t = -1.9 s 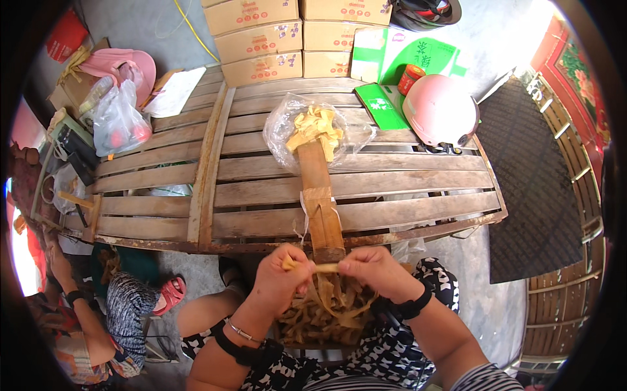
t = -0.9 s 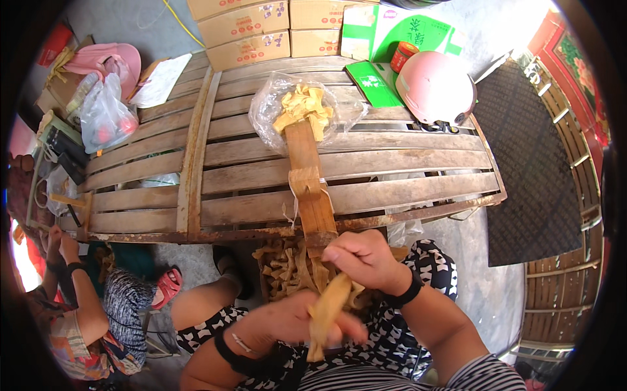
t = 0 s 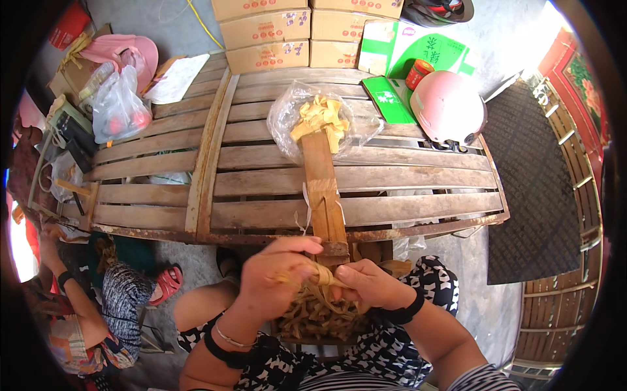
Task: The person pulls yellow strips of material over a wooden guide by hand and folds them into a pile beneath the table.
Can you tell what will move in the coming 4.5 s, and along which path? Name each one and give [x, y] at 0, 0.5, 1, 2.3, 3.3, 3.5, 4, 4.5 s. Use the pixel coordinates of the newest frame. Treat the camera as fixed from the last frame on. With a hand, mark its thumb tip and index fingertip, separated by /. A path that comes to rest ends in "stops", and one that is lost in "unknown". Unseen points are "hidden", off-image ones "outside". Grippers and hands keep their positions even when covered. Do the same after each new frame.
long yellow tofu skin strip: [323, 277] [326, 283] [334, 229] [320, 273] [332, 249] [327, 230] [331, 314] [326, 286]
bunch of yellow tofu skin knots: [282, 278] [294, 258] [294, 233] hidden [288, 247] [296, 232] [305, 265] [317, 307]
left hand: [318, 273]/[319, 272] [315, 263]/[315, 261] [304, 232]/[304, 223] [320, 275]/[321, 265] [315, 244]/[312, 245] [316, 228]/[312, 232] [343, 298]/[349, 304] [337, 283]/[334, 274]
right hand: [337, 272]/[337, 292] [339, 269]/[338, 291] [343, 231]/[352, 228] [334, 275]/[330, 273] [347, 245]/[349, 249] [342, 229]/[351, 228] [331, 279]/[328, 274] [327, 289]/[325, 292]

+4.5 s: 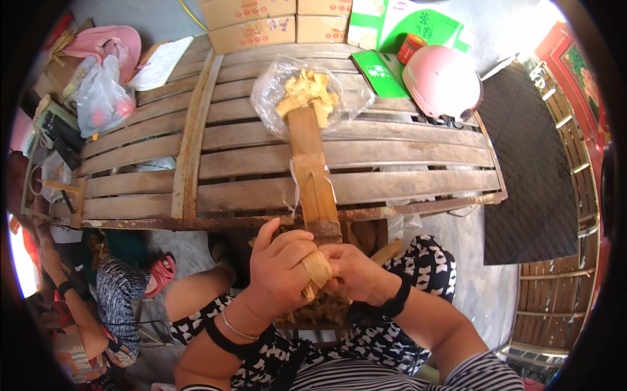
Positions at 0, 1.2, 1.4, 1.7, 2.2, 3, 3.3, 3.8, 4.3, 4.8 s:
long yellow tofu skin strip: [316, 269] [319, 243] [318, 213] [330, 214] [321, 277] [316, 263] [315, 271] [322, 258] [337, 203] [335, 296]
bunch of yellow tofu skin knots: [309, 291] [285, 251] [289, 223] [286, 229] [303, 282] [280, 270] [272, 265] [291, 260] [284, 223] [310, 302]
left hand: [328, 265]/[325, 256] [306, 239]/[306, 236] [306, 211]/[304, 211] [300, 215]/[295, 221] [340, 303]/[354, 285] [312, 267]/[319, 252] [303, 251]/[304, 250] [314, 250]/[313, 248] [299, 212]/[297, 219] [348, 308]/[357, 299]
right hand: [318, 272]/[316, 276] [338, 241]/[343, 251] [336, 216]/[345, 215] [338, 223]/[345, 219] [330, 260]/[333, 268] [322, 265]/[324, 263] [331, 265]/[329, 298] [331, 257]/[333, 272] [343, 214]/[348, 211] [339, 259]/[330, 260]

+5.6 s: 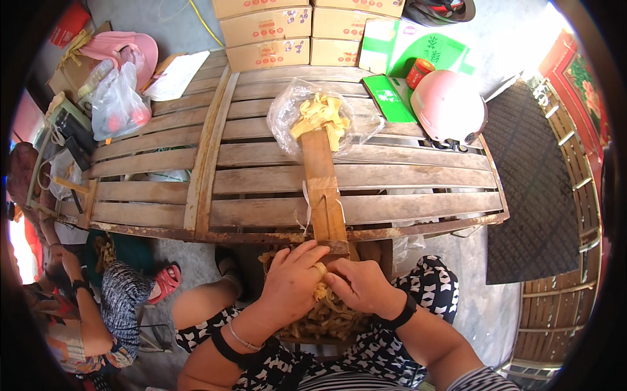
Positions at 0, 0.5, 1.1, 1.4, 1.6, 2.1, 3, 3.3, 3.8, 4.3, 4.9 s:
long yellow tofu skin strip: [320, 279] [325, 277] [328, 236] [346, 219] [349, 222] [315, 259] [329, 296] [319, 270] [326, 278] [328, 264] [322, 263]
bunch of yellow tofu skin knots: [294, 291] [282, 272] [295, 245] [297, 248] [353, 295] hidden hidden hidden [292, 273] [286, 260] [293, 263]
left hand: [321, 282]/[328, 266] [298, 257]/[304, 257] [314, 237]/[315, 234] [317, 244]/[315, 241] [373, 304]/[366, 285] [306, 254]/[318, 247] [338, 300]/[341, 289] [322, 272]/[325, 264] [305, 259]/[309, 257] [315, 260]/[311, 256] [315, 249]/[316, 246]
right hand: [330, 281]/[333, 276] [348, 270]/[344, 303] [345, 239]/[351, 239] [353, 224]/[362, 224] [350, 229]/[360, 228] [331, 271]/[336, 270] [318, 297]/[318, 307] [337, 270]/[331, 265] [340, 271]/[337, 300] [342, 260]/[343, 271] [336, 259]/[337, 253]

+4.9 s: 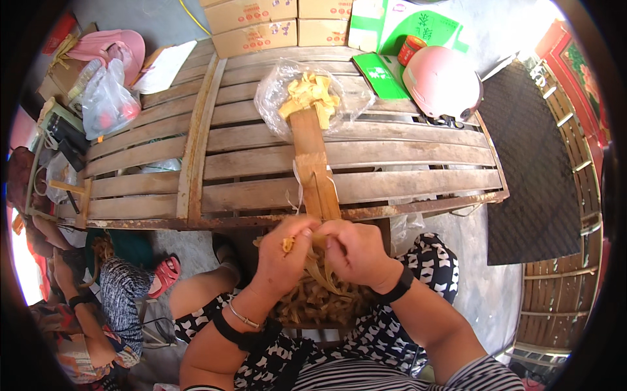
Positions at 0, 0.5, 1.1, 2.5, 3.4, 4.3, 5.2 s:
long yellow tofu skin strip: [318, 244] [325, 264] [318, 263] [323, 220] [300, 274] [316, 251] [323, 249]
bunch of yellow tofu skin knots: [288, 245] hidden hidden [279, 233] [291, 294] [276, 247] [284, 252]
left hand: [310, 230]/[311, 227] [339, 270]/[342, 250] [317, 262]/[322, 252] [296, 223]/[299, 216] [318, 273]/[312, 265] [299, 243]/[301, 230] [310, 242]/[308, 240]
right hand: [332, 240]/[332, 233] [328, 261]/[322, 272] [323, 268]/[329, 264] [335, 230]/[345, 229] [313, 266]/[305, 270] [342, 248]/[335, 284] [337, 251]/[340, 259]

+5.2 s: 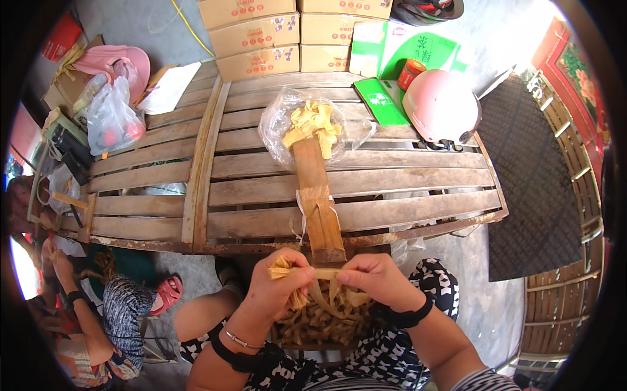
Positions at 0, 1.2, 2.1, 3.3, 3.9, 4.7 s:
long yellow tofu skin strip: [327, 275] [335, 294] [323, 289] [331, 263] [318, 239] [325, 261]
bunch of yellow tofu skin knots: [289, 278] [323, 313] [295, 288] [292, 263] [286, 241] [289, 270]
left hand: [314, 269]/[313, 266] [346, 305]/[354, 283] [321, 280]/[324, 277] [317, 253]/[315, 251] [308, 237]/[306, 237] [308, 258]/[310, 250]
right hand: [341, 277]/[343, 284] [335, 281]/[334, 290] [334, 282]/[331, 297] [345, 262]/[345, 269] [337, 238]/[343, 234] [336, 272]/[331, 279]

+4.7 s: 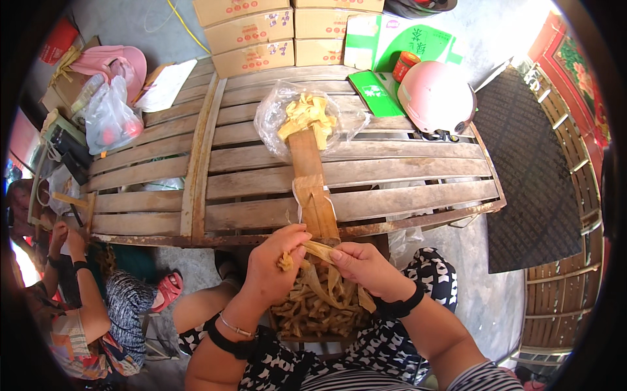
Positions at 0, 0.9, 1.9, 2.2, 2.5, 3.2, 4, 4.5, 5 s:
long yellow tofu skin strip: [321, 252] [318, 278] [323, 275] [323, 274] [322, 287] [332, 222] hidden hidden hidden
bunch of yellow tofu skin knots: [286, 261] [308, 296] [312, 292] [278, 276] [299, 275] [293, 238] [335, 280] hidden hidden
wide yellow tofu skin strip: hidden hidden hidden hidden hidden hidden hidden [328, 274] [338, 264]
left hand: [304, 249]/[306, 241] [329, 290]/[338, 268] [323, 278]/[326, 271] [304, 259]/[311, 258] [323, 270]/[324, 261] [307, 235]/[305, 235] [343, 288]/[339, 279] [302, 277]/[303, 274] [305, 283]/[302, 280]
right hand: [333, 262]/[328, 270] [330, 262]/[329, 284] [329, 274]/[330, 283] [346, 266]/[336, 295] [333, 265]/[331, 288] [341, 228]/[345, 225] [342, 130]/[342, 118] [349, 299]/[352, 293] [366, 300]/[365, 294]

